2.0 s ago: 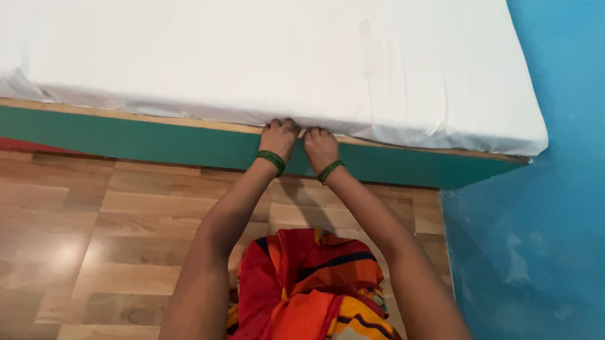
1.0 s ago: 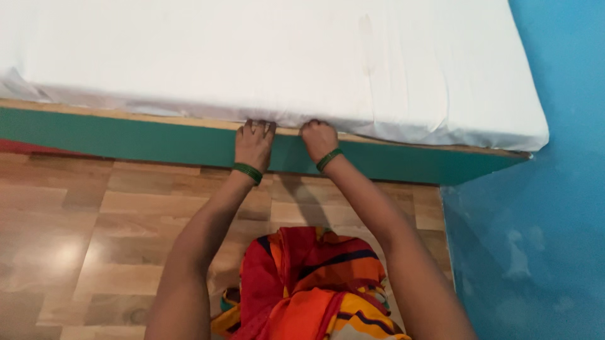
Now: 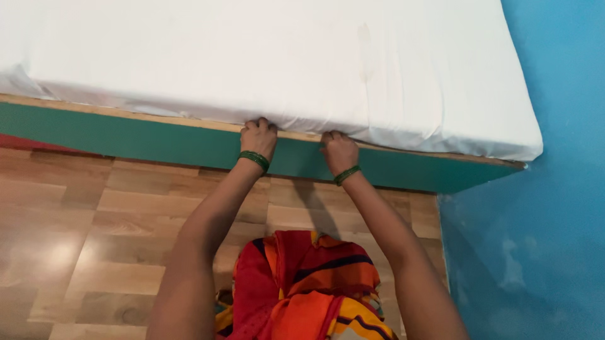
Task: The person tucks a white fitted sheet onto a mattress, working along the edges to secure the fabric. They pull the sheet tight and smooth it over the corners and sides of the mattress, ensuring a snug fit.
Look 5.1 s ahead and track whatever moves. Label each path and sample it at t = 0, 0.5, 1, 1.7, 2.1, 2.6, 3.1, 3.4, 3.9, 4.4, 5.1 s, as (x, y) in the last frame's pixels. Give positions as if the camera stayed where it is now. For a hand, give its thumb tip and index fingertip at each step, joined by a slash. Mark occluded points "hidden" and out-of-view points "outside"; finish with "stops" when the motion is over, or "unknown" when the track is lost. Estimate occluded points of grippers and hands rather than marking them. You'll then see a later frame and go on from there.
white fitted sheet: (293, 64) (294, 69) (302, 73) (313, 74) (311, 69) (310, 70) (319, 72) (320, 74) (315, 83) (308, 93) (317, 92)
left hand: (269, 137)/(268, 131) (278, 152)/(273, 133) (318, 147)/(318, 138) (319, 150)/(320, 142) (333, 150)/(334, 139) (345, 127)/(344, 127) (345, 136)/(345, 135) (344, 136)/(346, 135) (337, 164)/(344, 143) (334, 145)/(335, 140) (330, 138)/(329, 140)
right hand: (322, 152)/(325, 141) (318, 150)/(323, 142) (326, 151)/(329, 143) (362, 159)/(368, 149) (358, 157)/(363, 141) (391, 124)/(383, 136) (408, 136)/(399, 147) (432, 130)/(423, 139) (374, 167)/(375, 149) (367, 154)/(369, 153) (366, 154)/(370, 153)

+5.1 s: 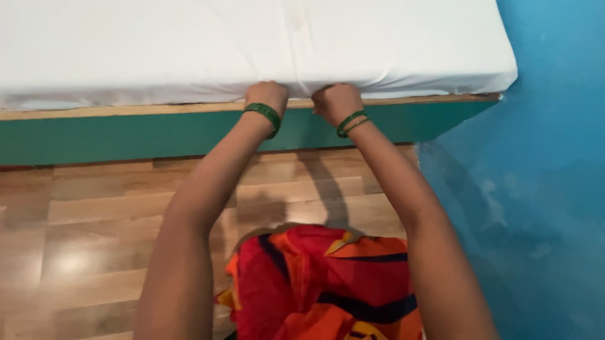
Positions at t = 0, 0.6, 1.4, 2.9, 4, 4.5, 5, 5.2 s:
white fitted sheet: (246, 45) (274, 38) (257, 32) (259, 24) (253, 41) (244, 44) stops
left hand: (274, 98)/(275, 101) (277, 116)/(278, 114) (280, 136)/(278, 134) (360, 138)/(361, 113) (361, 148)/(362, 121) (275, 115)/(283, 132) (281, 117)/(286, 126) (284, 116)/(288, 123)
right hand: (314, 110)/(319, 107) (320, 118)/(323, 109) (329, 128)/(320, 114) (403, 128)/(393, 108) (395, 136)/(386, 113) (339, 122)/(334, 130) (344, 115)/(344, 120) (345, 117)/(345, 125)

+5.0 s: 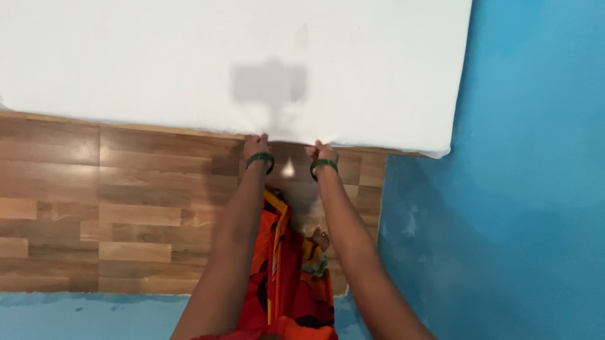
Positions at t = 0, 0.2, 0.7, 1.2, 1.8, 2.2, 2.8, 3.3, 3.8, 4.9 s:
white fitted sheet: (244, 68) (244, 69) (245, 70) (242, 67) (238, 63) (245, 60) (238, 67) (237, 59) (222, 49) (233, 57)
left hand: (264, 135)/(267, 143) (266, 135)/(269, 141) (241, 131)/(242, 140) (244, 141)/(241, 148) (244, 143)/(242, 148) (237, 134)/(237, 142) (234, 139)/(233, 148) (236, 139)/(237, 144) (236, 133)/(235, 139) (265, 153)/(263, 133)
right hand: (318, 139)/(317, 144) (319, 141)/(317, 147) (297, 134)/(294, 141) (305, 142)/(304, 147) (303, 142)/(302, 147) (288, 144)/(284, 149) (284, 140)/(284, 146) (283, 141)/(279, 145) (283, 139)/(280, 146) (289, 153)/(288, 139)

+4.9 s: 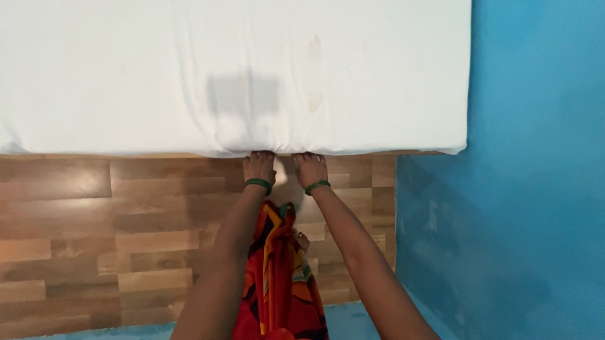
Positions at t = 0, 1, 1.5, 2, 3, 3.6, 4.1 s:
white fitted sheet: (234, 76) (236, 77) (231, 81) (229, 82) (230, 80) (225, 77) (218, 71)
left hand: (274, 172)/(271, 151) (258, 168)/(260, 154) (256, 174)/(261, 155) (259, 169)/(263, 148) (239, 180)/(245, 151) (240, 173)/(251, 152) (239, 174)/(247, 156)
right hand: (299, 170)/(297, 155) (310, 176)/(305, 160) (322, 175)/(312, 166) (292, 175)/(284, 156) (307, 167)/(307, 165) (260, 176)/(257, 156) (265, 163)/(267, 160)

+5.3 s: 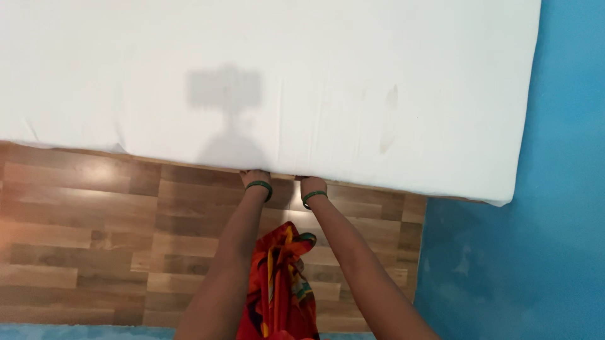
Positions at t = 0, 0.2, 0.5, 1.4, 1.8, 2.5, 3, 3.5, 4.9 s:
white fitted sheet: (282, 89) (281, 87) (282, 85) (278, 82) (277, 88) (285, 103) (282, 104) (279, 102) (275, 84)
left hand: (263, 175)/(260, 168) (265, 174)/(262, 166) (268, 174)/(264, 163) (263, 152)/(267, 162) (260, 153)/(263, 161) (256, 161)/(255, 170) (247, 158)/(247, 155) (242, 169)/(241, 170) (249, 183)/(253, 168)
right hand: (307, 188)/(308, 184) (305, 192)/(304, 180) (297, 194)/(306, 169) (305, 161)/(300, 169) (307, 160)/(303, 167) (305, 164)/(300, 172) (298, 165)/(295, 166) (292, 176)/(292, 177) (287, 182)/(281, 171)

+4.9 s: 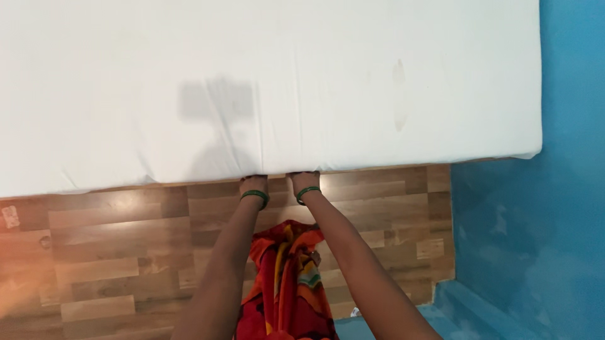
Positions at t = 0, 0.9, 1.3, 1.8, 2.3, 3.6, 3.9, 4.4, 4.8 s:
left hand: (261, 192)/(262, 175) (259, 180)/(259, 167) (262, 175)/(263, 163) (261, 186)/(274, 164) (271, 182)/(279, 162) (250, 183)/(256, 160) (253, 186)/(256, 162) stops
right hand: (299, 183)/(290, 173) (299, 188)/(289, 170) (297, 189)/(292, 172) (287, 189)/(283, 167) (294, 184)/(294, 169) (285, 187)/(285, 163) (281, 188)/(273, 165) (274, 191)/(273, 168) (271, 185)/(274, 169)

